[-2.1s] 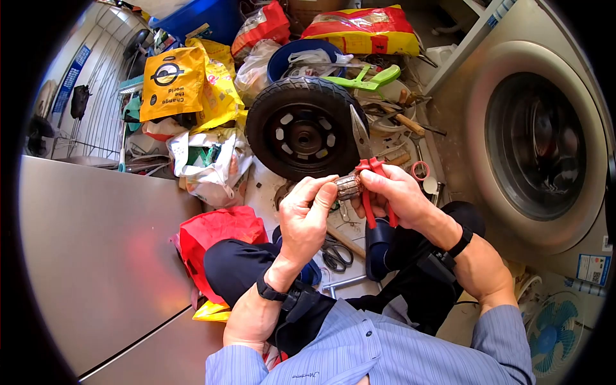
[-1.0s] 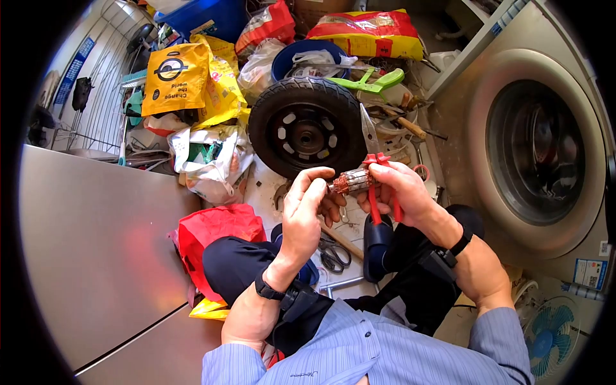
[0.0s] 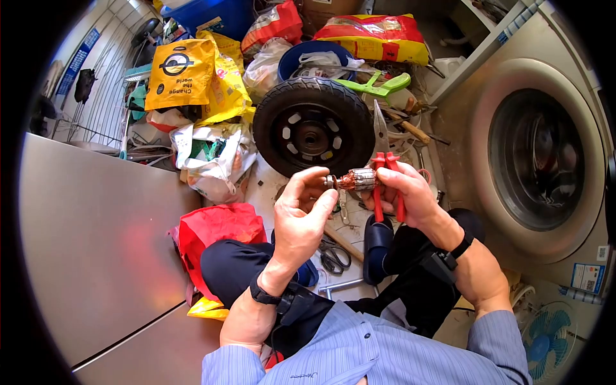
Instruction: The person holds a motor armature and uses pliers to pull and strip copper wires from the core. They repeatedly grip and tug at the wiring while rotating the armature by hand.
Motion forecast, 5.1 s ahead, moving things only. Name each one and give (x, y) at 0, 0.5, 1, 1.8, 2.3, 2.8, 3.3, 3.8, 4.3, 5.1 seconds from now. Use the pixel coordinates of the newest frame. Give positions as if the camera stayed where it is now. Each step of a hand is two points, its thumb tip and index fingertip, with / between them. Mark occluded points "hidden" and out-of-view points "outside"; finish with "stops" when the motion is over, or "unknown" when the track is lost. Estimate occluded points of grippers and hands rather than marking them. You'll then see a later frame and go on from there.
copper-wound motor armature: (358, 179) (358, 186) (355, 190) (363, 206) (366, 186) (359, 161) (346, 181) (345, 183) (337, 178) (332, 188)
red-handled long-nose pliers: (385, 158) (381, 159) (385, 157) (388, 171) (394, 144) (391, 133) (373, 155) (372, 157) (380, 156) (353, 179)
left hand: (335, 189)/(328, 170) (341, 197)/(339, 177) (338, 200)/(337, 184) (348, 207)/(340, 201) (350, 184)/(342, 176) (349, 161)/(345, 146) (348, 193)/(343, 172) (348, 194)/(344, 174) (342, 188)/(336, 170) (338, 192)/(334, 176)
right hand: (382, 164)/(364, 169) (381, 172)/(361, 172) (375, 191)/(362, 168) (383, 214)/(365, 185) (392, 190)/(372, 161) (378, 163)/(369, 143) (362, 184)/(356, 163) (360, 183)/(356, 168) (364, 173)/(363, 157) (356, 183)/(354, 170)

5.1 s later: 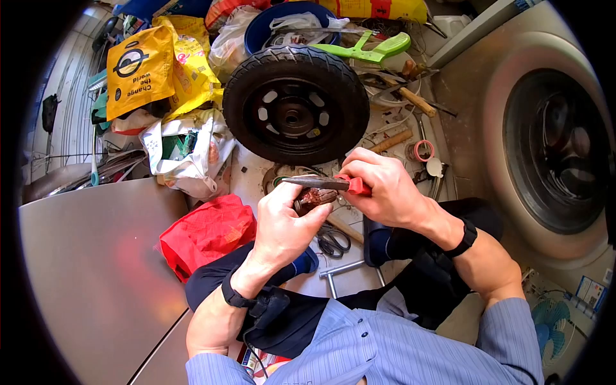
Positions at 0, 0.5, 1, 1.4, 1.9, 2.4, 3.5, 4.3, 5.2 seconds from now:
copper-wound motor armature: (318, 198) (300, 177) (278, 161) (278, 164) (292, 168) (288, 168) (285, 171) (280, 173) (276, 172)
red-handled long-nose pliers: (345, 185) (357, 158) (346, 194) (347, 191) (350, 182) (350, 179) (352, 175) (342, 198) (335, 214)
left hand: (326, 203)/(319, 182) (311, 190)/(300, 161) (290, 166)/(280, 141) (295, 170)/(283, 145) (311, 174)/(301, 147) (303, 168)/(291, 147) (286, 179)/(280, 154) (276, 185)/(277, 154) (276, 190)/(271, 155)
right hand: (349, 189)/(345, 175) (345, 180)/(349, 177) (348, 210)/(356, 209) (353, 207)/(357, 200) (357, 196)/(363, 190) (361, 188)/(370, 184) (355, 187)/(362, 179) (346, 213)/(351, 203) (336, 232)/(344, 231)

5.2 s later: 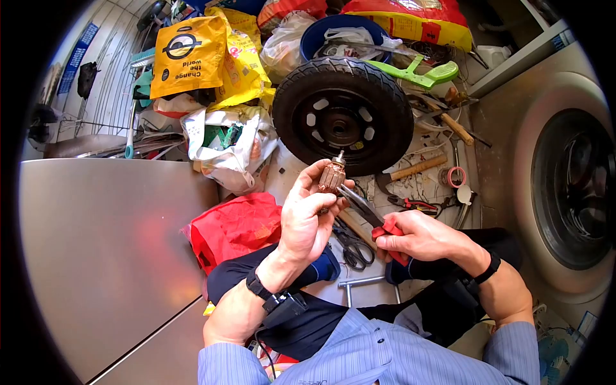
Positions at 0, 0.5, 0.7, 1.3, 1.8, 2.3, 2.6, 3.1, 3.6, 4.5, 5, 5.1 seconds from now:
copper-wound motor armature: (332, 177) (334, 175) (333, 175) (339, 189) (347, 191) (338, 188) (333, 185) (331, 183) (333, 181) (334, 183) (339, 182) (339, 182)
red-handled long-nose pliers: (379, 224) (377, 224) (378, 224) (374, 232) (376, 236) (377, 228) (374, 228) (374, 230) (375, 230) (385, 211) (392, 203) (392, 202)
left hand: (330, 194)/(328, 160) (338, 189)/(330, 161) (340, 191)/(331, 160) (326, 189)/(336, 169) (336, 188)/(344, 168) (323, 174)/(331, 167) (320, 175)/(325, 165) (317, 179)/(321, 161) (331, 193)/(326, 156) (332, 185)/(333, 156) (345, 192)/(337, 159) (345, 193)/(335, 157)
right hand: (379, 241)/(384, 241) (374, 240)/(379, 247) (374, 238)/(378, 246) (376, 249)/(381, 245) (379, 252)/(382, 246) (377, 245)/(382, 244) (373, 245)/(379, 247) (373, 247)/(377, 250) (374, 247)/(379, 252) (394, 216)/(397, 206) (406, 207)/(409, 198) (407, 206)/(410, 197)

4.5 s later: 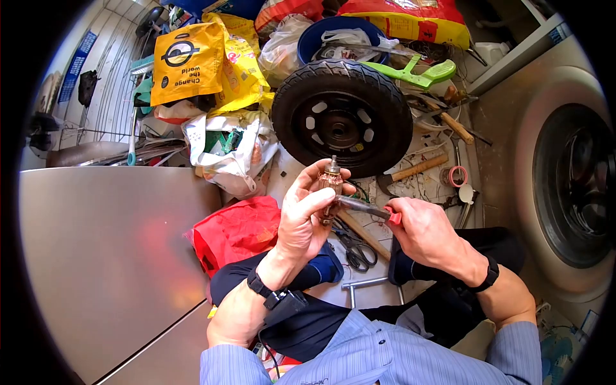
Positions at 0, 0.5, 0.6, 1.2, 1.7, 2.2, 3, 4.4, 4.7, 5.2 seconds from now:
copper-wound motor armature: (330, 187) (336, 186) (335, 186) (334, 190) (328, 191) (311, 185) (319, 190) (327, 186) stops
red-handled long-nose pliers: (383, 214) (390, 205) (390, 205) (387, 206) (385, 202) (370, 213) (381, 203) (379, 205) (380, 202) (383, 202)
left hand: (328, 189)/(329, 160) (341, 196)/(333, 163) (342, 197)/(331, 161) (344, 199)/(334, 169) (327, 196)/(329, 160) (317, 198)/(311, 155) (309, 192)/(319, 158) (327, 193)/(331, 157) (321, 195)/(332, 161) (330, 195)/(328, 160)
right hand: (392, 219)/(394, 209) (404, 209)/(407, 200) (405, 208)/(407, 199) (402, 208)/(403, 201) (397, 203)/(395, 193) (372, 228)/(373, 217) (393, 208)/(391, 194) (381, 217)/(388, 204) (376, 220)/(382, 204) (388, 213)/(389, 198)

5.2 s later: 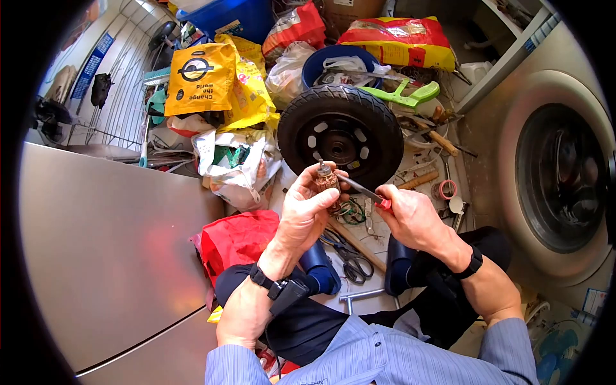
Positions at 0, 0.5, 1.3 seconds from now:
copper-wound motor armature: (327, 182) (334, 187) (368, 187)
red-handled long-nose pliers: (376, 198) (382, 207) (405, 212)
left hand: (333, 188)/(332, 161) (349, 197)/(338, 168) (377, 198)/(372, 166)
right hand: (381, 208)/(382, 195) (396, 215)/(394, 203) (410, 220)/(413, 210)

